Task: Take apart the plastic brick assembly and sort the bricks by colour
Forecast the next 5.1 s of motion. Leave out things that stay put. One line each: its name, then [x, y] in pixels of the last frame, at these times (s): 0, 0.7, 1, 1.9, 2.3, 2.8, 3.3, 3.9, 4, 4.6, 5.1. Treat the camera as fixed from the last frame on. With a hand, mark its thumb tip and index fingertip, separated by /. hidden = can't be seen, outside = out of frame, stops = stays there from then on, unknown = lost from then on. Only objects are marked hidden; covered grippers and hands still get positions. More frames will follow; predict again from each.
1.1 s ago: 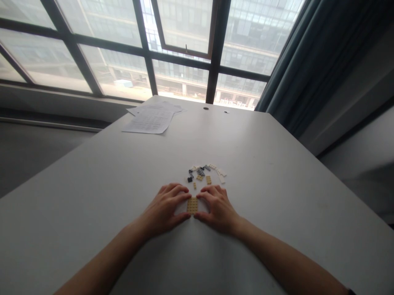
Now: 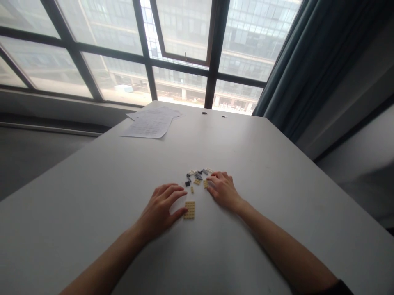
rectangular tan brick: [206, 184] [196, 198] [196, 203] [198, 203] stops
flat tan plate: [197, 182] [197, 182] [197, 182] [197, 182] [197, 182] [197, 182] [198, 181] [203, 183] [206, 186] [210, 201] [210, 203]
left hand: [184, 208]/[187, 194] [193, 203]/[196, 196] [192, 204]/[195, 199] [196, 209]/[195, 201] [186, 202]/[187, 197] [186, 200]/[186, 196] [185, 200]/[186, 197] [185, 201]/[187, 198] [185, 201]/[187, 198] [198, 226]/[205, 206] [198, 228]/[206, 209]
right hand: [209, 188]/[206, 179] [201, 197]/[196, 202] [197, 208]/[197, 201] [197, 212]/[196, 197] [203, 210]/[201, 199] [203, 208]/[202, 194] [203, 183]/[192, 180] [205, 186]/[200, 182] [209, 186]/[204, 183] [212, 204]/[208, 199] [211, 206]/[207, 201]

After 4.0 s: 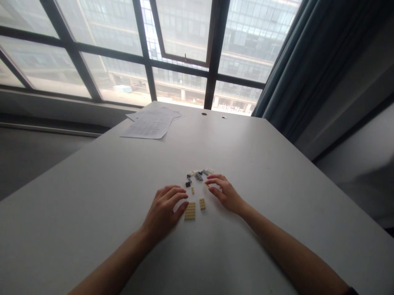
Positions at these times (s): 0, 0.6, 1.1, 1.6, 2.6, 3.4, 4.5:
flat tan plate: [207, 187] [211, 202] stops
small narrow tan brick: [193, 191] [193, 191] [193, 191] [193, 191] [212, 199] stops
left hand: [186, 202]/[188, 199] [199, 227]/[207, 207] [200, 229]/[208, 210] [186, 200]/[186, 198] [196, 219]/[203, 207] [199, 226]/[206, 207] [198, 221]/[203, 207]
right hand: [210, 187]/[205, 184] [213, 205]/[209, 200] [212, 207]/[208, 202] [201, 192]/[197, 186] [213, 203]/[212, 198] [214, 208]/[212, 200] [213, 208]/[210, 204]

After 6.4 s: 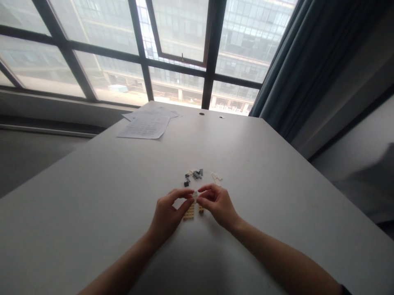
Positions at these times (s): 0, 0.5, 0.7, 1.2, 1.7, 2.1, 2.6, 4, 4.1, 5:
white rectangular plate: [196, 195] [199, 201] [200, 203] [202, 199] [220, 202] [220, 202] [221, 202] hidden hidden [221, 202]
left hand: [191, 199]/[192, 193] [195, 208]/[198, 210] [196, 207]/[198, 207] [193, 203]/[193, 197] [189, 200]/[190, 196] [187, 199]/[188, 196] [183, 198]/[185, 194] [183, 202]/[186, 196] stops
right hand: [197, 200]/[199, 193] [203, 202]/[201, 206] [202, 203]/[201, 202] [203, 206]/[204, 195] [222, 207]/[220, 198] [222, 208]/[221, 198] [223, 207]/[221, 199] [212, 211]/[210, 200] [212, 210]/[210, 200] [220, 186]/[216, 180]

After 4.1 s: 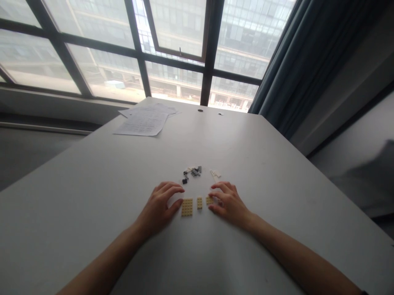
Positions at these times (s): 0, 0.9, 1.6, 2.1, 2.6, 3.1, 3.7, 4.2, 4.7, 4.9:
flat tan plate: [209, 202] [209, 202] [209, 202] [209, 202] [209, 201] [172, 207] stops
small narrow tan brick: [209, 198] [209, 198] [209, 198] [209, 198] [209, 198] [193, 200] [172, 203] stops
left hand: [181, 199]/[183, 193] [180, 198]/[183, 194] [180, 198]/[184, 195] [180, 198]/[183, 195] [179, 197]/[182, 193] [158, 187]/[160, 184] [171, 206]/[170, 196] [173, 207]/[172, 202] [172, 207]/[173, 203] [172, 209]/[174, 199]
right hand: [210, 207]/[208, 197] [218, 183]/[215, 177] [198, 175]/[190, 170] [211, 206]/[209, 194] [209, 202]/[209, 198] [169, 209]/[172, 206] [217, 198]/[216, 187] [220, 203]/[218, 192] [213, 190]/[211, 179] [200, 177]/[195, 169]

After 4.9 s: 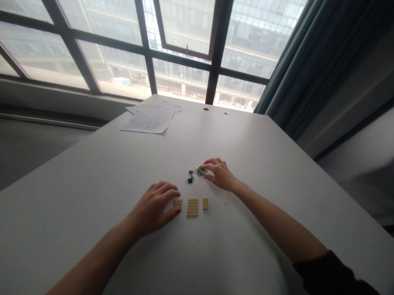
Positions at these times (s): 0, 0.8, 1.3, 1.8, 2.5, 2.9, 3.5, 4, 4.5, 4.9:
grey plate: [201, 172] [201, 192] [200, 198] [197, 205] [205, 214] [211, 202] stops
left hand: [178, 208]/[180, 198] [192, 201]/[192, 189] [192, 203]/[196, 199] [192, 203]/[194, 204] [196, 212]/[203, 207] [201, 219]/[206, 206] [201, 219]/[206, 206] [200, 219]/[207, 206] [189, 201]/[192, 190] [174, 186]/[173, 177]
right hand: [206, 176]/[200, 169] [205, 195]/[200, 187] [204, 198]/[201, 200] [199, 211]/[197, 204] [206, 219]/[200, 203] [212, 210]/[209, 197] [209, 212]/[209, 199] [208, 212]/[208, 198] [218, 193]/[220, 182] [230, 177]/[230, 173]

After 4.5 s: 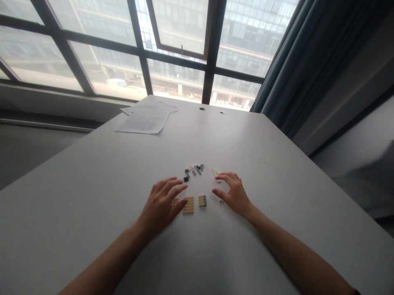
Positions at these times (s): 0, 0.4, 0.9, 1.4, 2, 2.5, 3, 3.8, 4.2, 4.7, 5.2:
narrow white brick: [218, 172] [218, 172] [218, 172] [218, 172] [218, 172] [218, 172] [219, 171] [242, 173] [241, 174] [240, 174] [229, 183]
narrow white brick: [218, 178] [218, 178] [218, 178] [218, 178] [218, 178] [218, 178] [218, 178] [218, 178] [218, 179] [217, 177] [205, 178]
left hand: [185, 199]/[187, 188] [169, 185]/[168, 176] [170, 184]/[170, 177] [171, 185]/[171, 180] [171, 186]/[172, 182] unknown
right hand: [213, 191]/[215, 180] [225, 175]/[225, 171] [227, 175]/[226, 171] [226, 176]/[225, 172] [224, 176]/[223, 173] [225, 177]/[220, 168] [223, 176]/[219, 171] [245, 173]/[237, 173] [243, 174]/[236, 175] [243, 175]/[235, 175] [234, 185]/[223, 184]

